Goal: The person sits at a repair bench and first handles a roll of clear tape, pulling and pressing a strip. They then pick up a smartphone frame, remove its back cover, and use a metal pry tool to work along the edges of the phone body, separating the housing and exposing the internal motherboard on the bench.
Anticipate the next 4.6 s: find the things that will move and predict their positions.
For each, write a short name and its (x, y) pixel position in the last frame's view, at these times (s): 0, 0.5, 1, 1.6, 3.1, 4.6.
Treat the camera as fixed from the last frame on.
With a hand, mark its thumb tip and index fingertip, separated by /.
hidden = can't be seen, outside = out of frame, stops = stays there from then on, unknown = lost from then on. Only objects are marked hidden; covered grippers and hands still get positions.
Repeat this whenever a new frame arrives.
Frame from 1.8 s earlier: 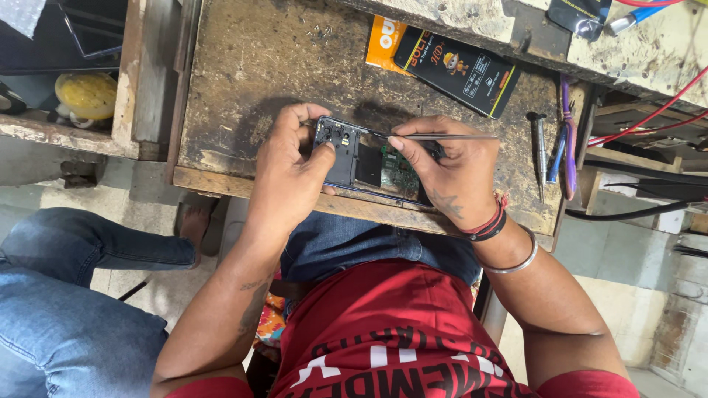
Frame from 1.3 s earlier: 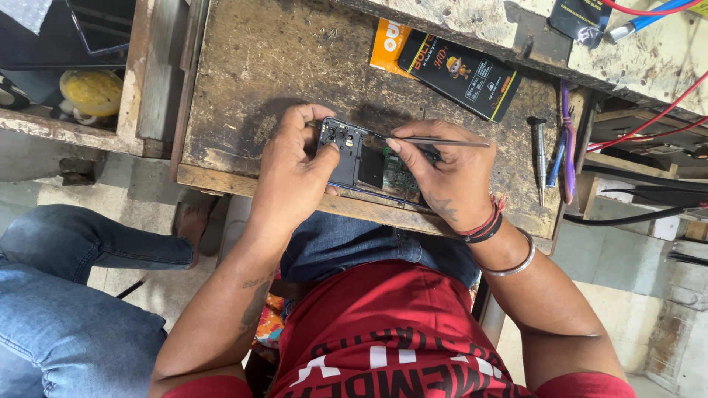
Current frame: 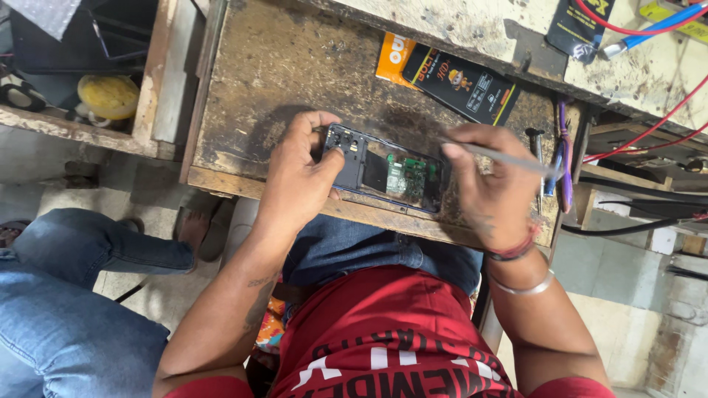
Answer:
blue-edged smartphone frame: (385, 169) (399, 170) (423, 185) (456, 175) (458, 170) (463, 169)
metal tweezers (pry tool): (498, 157) (470, 150) (488, 159) stops
left hand: (338, 150)/(333, 118) (357, 150)/(356, 115) (381, 161)/(379, 122) (378, 182)/(376, 148) (349, 144)/(341, 136) (321, 140)/(327, 125)
right hand: (447, 145)/(460, 141) (488, 173)/(506, 165) (466, 180)/(460, 173) (509, 173)/(504, 171) (508, 175)/(503, 170) (511, 179)/(506, 176)

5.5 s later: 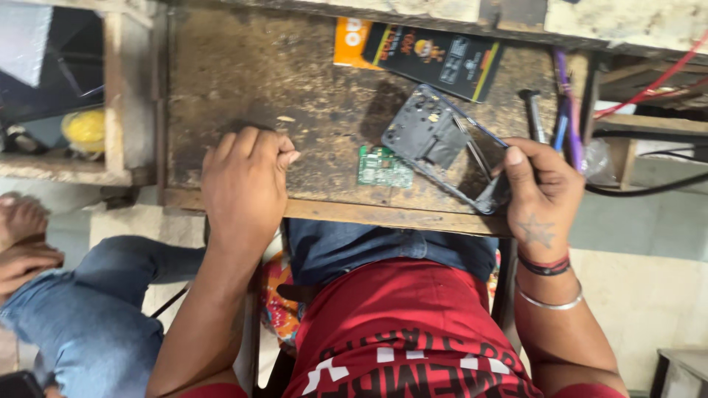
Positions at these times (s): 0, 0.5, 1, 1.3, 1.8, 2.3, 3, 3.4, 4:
blue-edged smartphone frame: (451, 148) (429, 143) (416, 138) (400, 121) (365, 107) (346, 105) (357, 107) (360, 109) (353, 102)
left hand: (290, 153)/(282, 150) (371, 154)/(356, 122) (389, 172)/(394, 162) (376, 148)/(375, 146) (338, 134)/(339, 142) (322, 132)/(314, 128) (293, 138)/(301, 124) (306, 149)/(306, 137) (304, 130)/(285, 113)
right hand: (512, 151)/(506, 146) (495, 147)/(489, 139) (475, 142)/(466, 132) (467, 131)/(459, 121) (432, 106)/(423, 102) (401, 94)/(387, 96) (405, 98)/(388, 94) (408, 99)/(387, 97) (409, 92)/(394, 79)

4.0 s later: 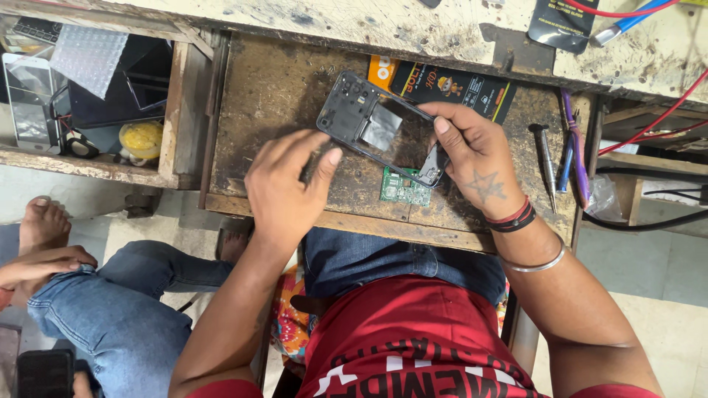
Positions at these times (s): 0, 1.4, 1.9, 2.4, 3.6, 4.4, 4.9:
blue-edged smartphone frame: (384, 128) (392, 168) (384, 154) (382, 151) (249, 96) (305, 104) (430, 126)
left hand: (341, 150)/(324, 134) (348, 141)/(344, 126) (338, 128)/(337, 114) (336, 126)/(336, 113) (196, 130)/(195, 121) (253, 127)/(244, 114) (375, 131)/(363, 116)
right hand: (437, 122)/(423, 110) (415, 152)/(408, 132) (465, 117)/(480, 86) (492, 65)/(498, 18) (359, 160)/(361, 150) (409, 158)/(415, 153) (463, 168)/(471, 158)

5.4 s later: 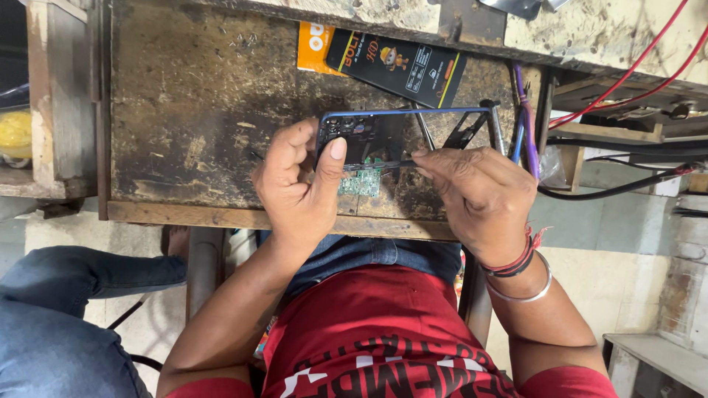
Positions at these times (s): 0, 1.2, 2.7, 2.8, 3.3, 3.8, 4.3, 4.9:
right hand: (427, 170)/(422, 157) (409, 179)/(384, 160) (393, 179)/(384, 163) (397, 180)/(383, 165) (394, 178)/(387, 165) (387, 181)/(378, 167) (379, 180)/(379, 168) (382, 176)/(378, 164)

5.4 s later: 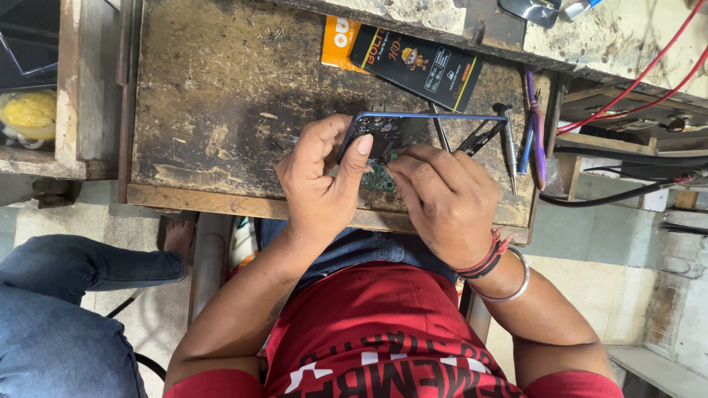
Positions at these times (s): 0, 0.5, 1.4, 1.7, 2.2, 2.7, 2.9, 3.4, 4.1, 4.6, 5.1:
blue-edged smartphone frame: (421, 137) (421, 135) (424, 135) (422, 135) (421, 134) (422, 135) (424, 137) (432, 147) (429, 144) (421, 139) (419, 138)
left hand: (367, 139)/(353, 122) (366, 137)/(352, 121) (365, 136)/(352, 119) (364, 136)/(353, 119) (363, 135)/(350, 118) (361, 136)/(348, 118) (359, 137)/(346, 120) (390, 157)/(375, 135) (400, 166)/(389, 157) (395, 162)/(386, 151) (391, 155)/(380, 145)
right hand: (394, 174)/(397, 161) (394, 168)/(401, 158) (405, 174)/(408, 164) (404, 172)/(409, 163) (406, 173)/(409, 163) (410, 169)/(417, 160) (422, 170)/(427, 154) (438, 169)/(435, 150) (446, 161)/(433, 143) (458, 161)/(468, 156) (461, 164)/(473, 160)

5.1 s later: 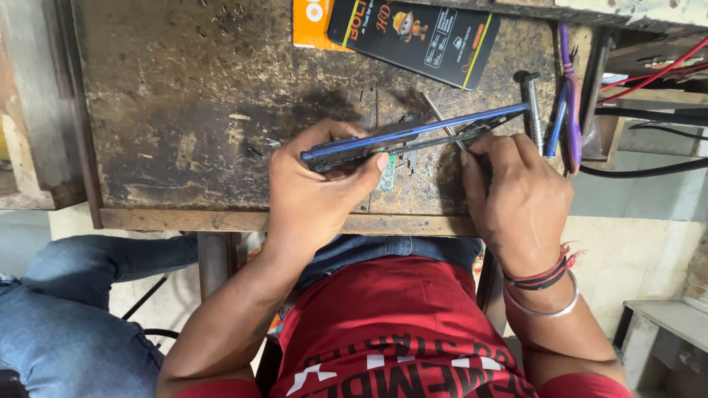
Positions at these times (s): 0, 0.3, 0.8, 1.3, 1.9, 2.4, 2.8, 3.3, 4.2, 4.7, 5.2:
blue-edged smartphone frame: (415, 136) (415, 136) (414, 132) (408, 132) (429, 106) (427, 93) (421, 98) (423, 104) (423, 105) (418, 107) (418, 110)
metal tweezers (pry tool): (448, 129) (459, 136) (477, 155) (473, 144) (494, 188) (495, 164) (481, 155) (474, 151) (467, 151) stops
left hand: (383, 159)/(369, 148) (381, 160)/(368, 149) (381, 153)/(369, 144) (383, 151)/(369, 140) (393, 116)/(387, 100) (385, 109)/(377, 101) (385, 107)/(374, 102) (383, 111)/(377, 96) (380, 109)/(375, 92) (377, 110)/(373, 92) (375, 112)/(371, 92)
right hand: (468, 156)/(482, 151) (482, 163)/(489, 147) (498, 166)/(500, 155) (504, 180)/(496, 144) (467, 199)/(470, 191) (462, 173)/(480, 160) (440, 141)/(465, 144) (429, 133)/(452, 137) (422, 131)/(443, 137) stops

